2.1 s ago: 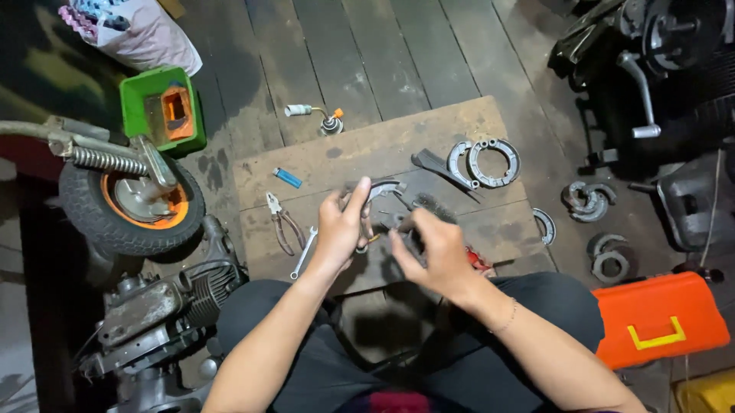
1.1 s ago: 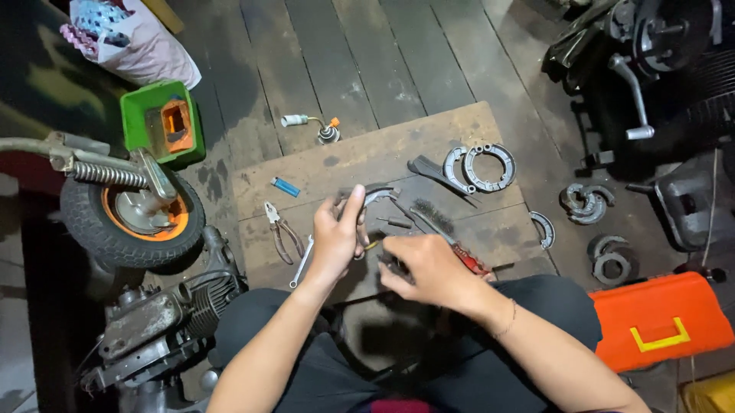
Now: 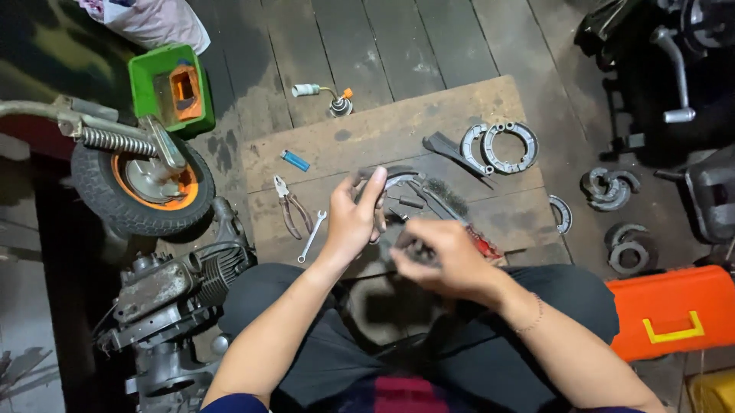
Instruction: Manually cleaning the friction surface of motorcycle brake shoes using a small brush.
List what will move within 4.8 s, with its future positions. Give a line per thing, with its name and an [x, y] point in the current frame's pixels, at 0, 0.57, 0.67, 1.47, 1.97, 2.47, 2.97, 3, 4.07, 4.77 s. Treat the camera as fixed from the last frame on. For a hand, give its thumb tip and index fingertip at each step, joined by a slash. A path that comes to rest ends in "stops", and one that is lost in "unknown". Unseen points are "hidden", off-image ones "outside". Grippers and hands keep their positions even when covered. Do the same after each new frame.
small dark-handled wire brush: [412, 251] [472, 196] [474, 196] [468, 198] [473, 193] [494, 183] [485, 194] [481, 200] [478, 193] [475, 202]
right hand: [399, 248]/[407, 244] [454, 174]/[462, 176] [453, 176]/[454, 187] [441, 198]/[455, 193] [452, 192]/[472, 186] [468, 171]/[487, 174] [458, 176]/[478, 185] [454, 183]/[474, 190] [454, 176]/[471, 184] [453, 180]/[470, 192]

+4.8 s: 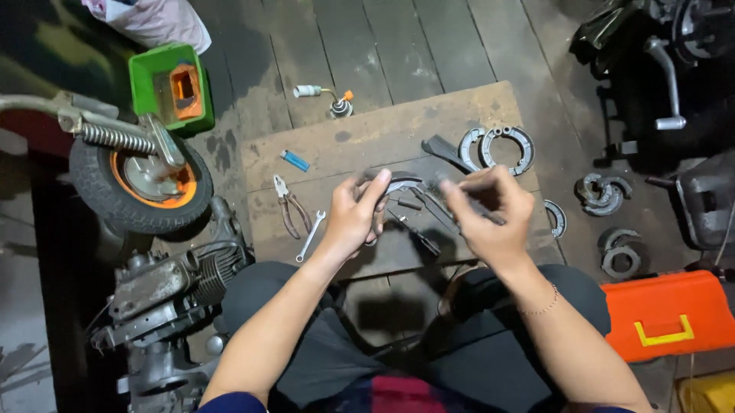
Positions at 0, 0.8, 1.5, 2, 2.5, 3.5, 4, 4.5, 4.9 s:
small dark-handled wire brush: [471, 203] [502, 181] [495, 183] [482, 195] [472, 201] [483, 204] [472, 209] [516, 186] [432, 218]
left hand: [384, 171]/[385, 182] [383, 172]/[386, 182] [386, 179]/[390, 185] [386, 170]/[386, 195] [386, 177]/[389, 188] [383, 174]/[383, 184] [386, 180]/[387, 187] [360, 161]/[382, 205] [340, 172]/[394, 183]
right hand: [449, 182]/[466, 194] [479, 162]/[492, 172] [473, 160]/[488, 172] [456, 174]/[473, 188] [449, 198]/[466, 199] [453, 189]/[472, 196] [447, 197]/[467, 203] [495, 160]/[509, 172] [414, 198]/[432, 207]

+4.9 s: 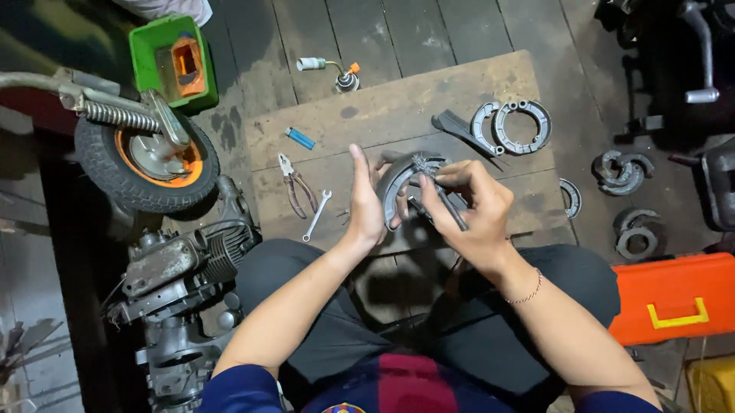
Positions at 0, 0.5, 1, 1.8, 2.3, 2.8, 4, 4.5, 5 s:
curved gray metal brake shoe: [395, 176] [401, 170] [398, 169] [407, 173] [408, 168] [395, 169] [403, 181] stops
small dark-handled wire brush: [443, 197] [441, 201] [455, 193] [434, 210] [443, 207] [479, 180] [450, 210] [435, 217] [424, 232]
left hand: [347, 148]/[404, 160] [351, 150]/[401, 189] [346, 154]/[404, 188] [371, 150]/[399, 181] [373, 148]/[403, 180] [363, 144]/[394, 175] [352, 156]/[406, 170] [356, 155]/[409, 171] [356, 161]/[406, 165]
right hand: [425, 176]/[444, 185] [423, 180]/[436, 190] [443, 163]/[453, 179] [419, 180]/[425, 200] [428, 176]/[434, 197] [471, 146]/[475, 165] [434, 182]/[447, 195] [420, 193]/[432, 203] [401, 212]/[416, 225]

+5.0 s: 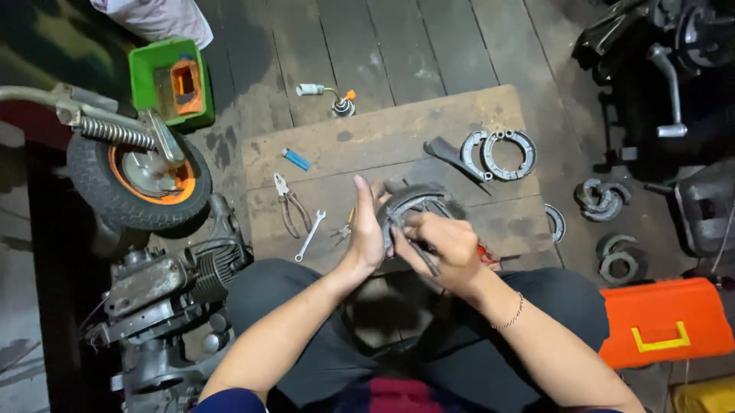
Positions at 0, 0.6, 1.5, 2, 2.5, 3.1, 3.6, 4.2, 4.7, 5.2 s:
curved gray metal brake shoe: [397, 201] [396, 200] [394, 197] [395, 194] [395, 195] [396, 198] [392, 187] [387, 190] [399, 193] [395, 191]
small dark-handled wire brush: [416, 247] [414, 248] [418, 236] [447, 217] [416, 245] [416, 251] [438, 211] [466, 216] [430, 229] [442, 219]
left hand: [350, 179]/[398, 184] [343, 184]/[397, 184] [348, 181]/[396, 183] [341, 184]/[394, 179] [342, 185]/[396, 178] [348, 192]/[395, 185] [343, 177]/[388, 182] [326, 167]/[390, 183] [342, 175]/[401, 181] [340, 174]/[393, 180]
right hand: [394, 228]/[408, 240] [397, 230]/[409, 236] [401, 213]/[413, 225] [433, 187]/[445, 205] [392, 225]/[407, 237] [397, 225]/[409, 240] [424, 187]/[432, 202] [451, 185]/[465, 202] [413, 203]/[425, 216] [426, 191]/[438, 207]

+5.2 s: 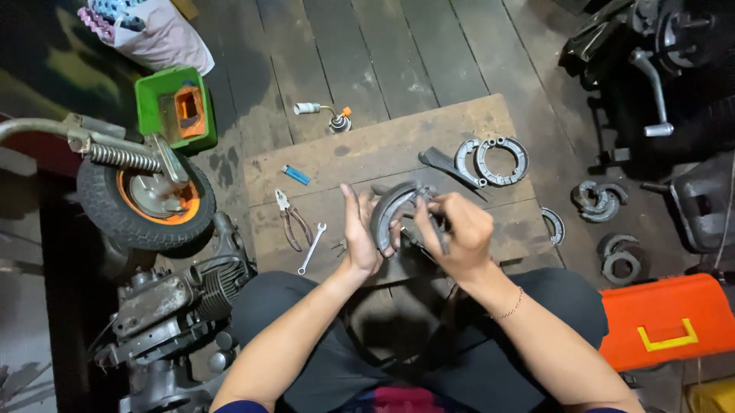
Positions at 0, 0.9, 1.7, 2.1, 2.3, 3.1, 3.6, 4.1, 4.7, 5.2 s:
curved gray metal brake shoe: [390, 201] [394, 203] [395, 205] [395, 206] [386, 200] [393, 204] [389, 201] [386, 193] [399, 185] [396, 181]
small dark-handled wire brush: [435, 225] [434, 224] [421, 243] [411, 249] [427, 221] [415, 249] [451, 219] [463, 223] [483, 210] [476, 214]
left hand: [337, 186]/[388, 191] [345, 187]/[392, 191] [353, 183]/[399, 197] [355, 180]/[396, 200] [338, 181]/[391, 205] [354, 185]/[391, 187] [347, 183]/[383, 182] [330, 168]/[391, 184] [386, 181]/[391, 171] [368, 175]/[380, 170]
right hand: [418, 199]/[431, 214] [413, 202]/[424, 219] [397, 223]/[413, 241] [390, 226]/[404, 247] [412, 199]/[424, 219] [390, 231]/[405, 249] [432, 198]/[444, 208] [443, 197]/[459, 212] [459, 181]/[474, 196] [457, 189]/[472, 201]

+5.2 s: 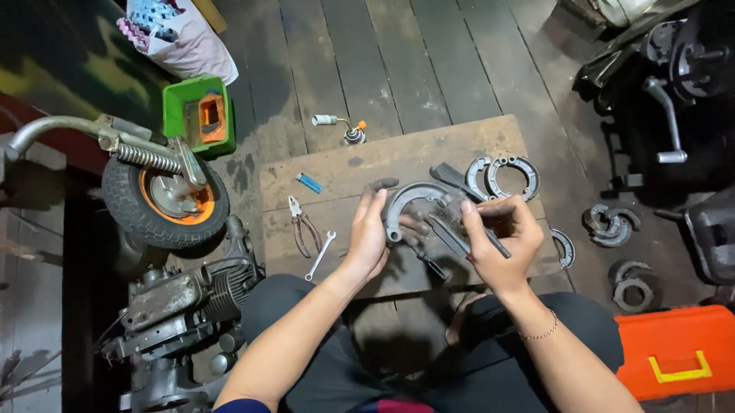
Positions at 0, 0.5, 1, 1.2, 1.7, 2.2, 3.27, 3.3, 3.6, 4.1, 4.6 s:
curved gray metal brake shoe: [408, 193] [416, 209] [421, 209] [418, 213] [416, 219] [419, 217] stops
small dark-handled wire brush: [486, 228] [460, 231] [436, 249] [449, 239] [454, 248] [441, 258] [429, 264] [436, 258] [447, 247] [437, 261] [437, 261]
left hand: [381, 186]/[392, 182] [397, 190]/[405, 197] [409, 198]/[417, 195] [400, 195]/[409, 200] [402, 196]/[407, 199] [405, 195]/[406, 197] [396, 199]/[404, 201] [397, 198]/[404, 200] [400, 195]/[408, 204] [412, 191]/[412, 199] [409, 193]/[416, 196]
right hand: [468, 203]/[482, 216] [446, 206]/[456, 219] [417, 226]/[427, 242] [434, 216]/[442, 231] [430, 229]/[442, 238] [420, 240]/[429, 249] [414, 238]/[424, 254] [415, 239]/[425, 256] [425, 225]/[433, 243] [414, 243]/[425, 256] [415, 241]/[428, 254]

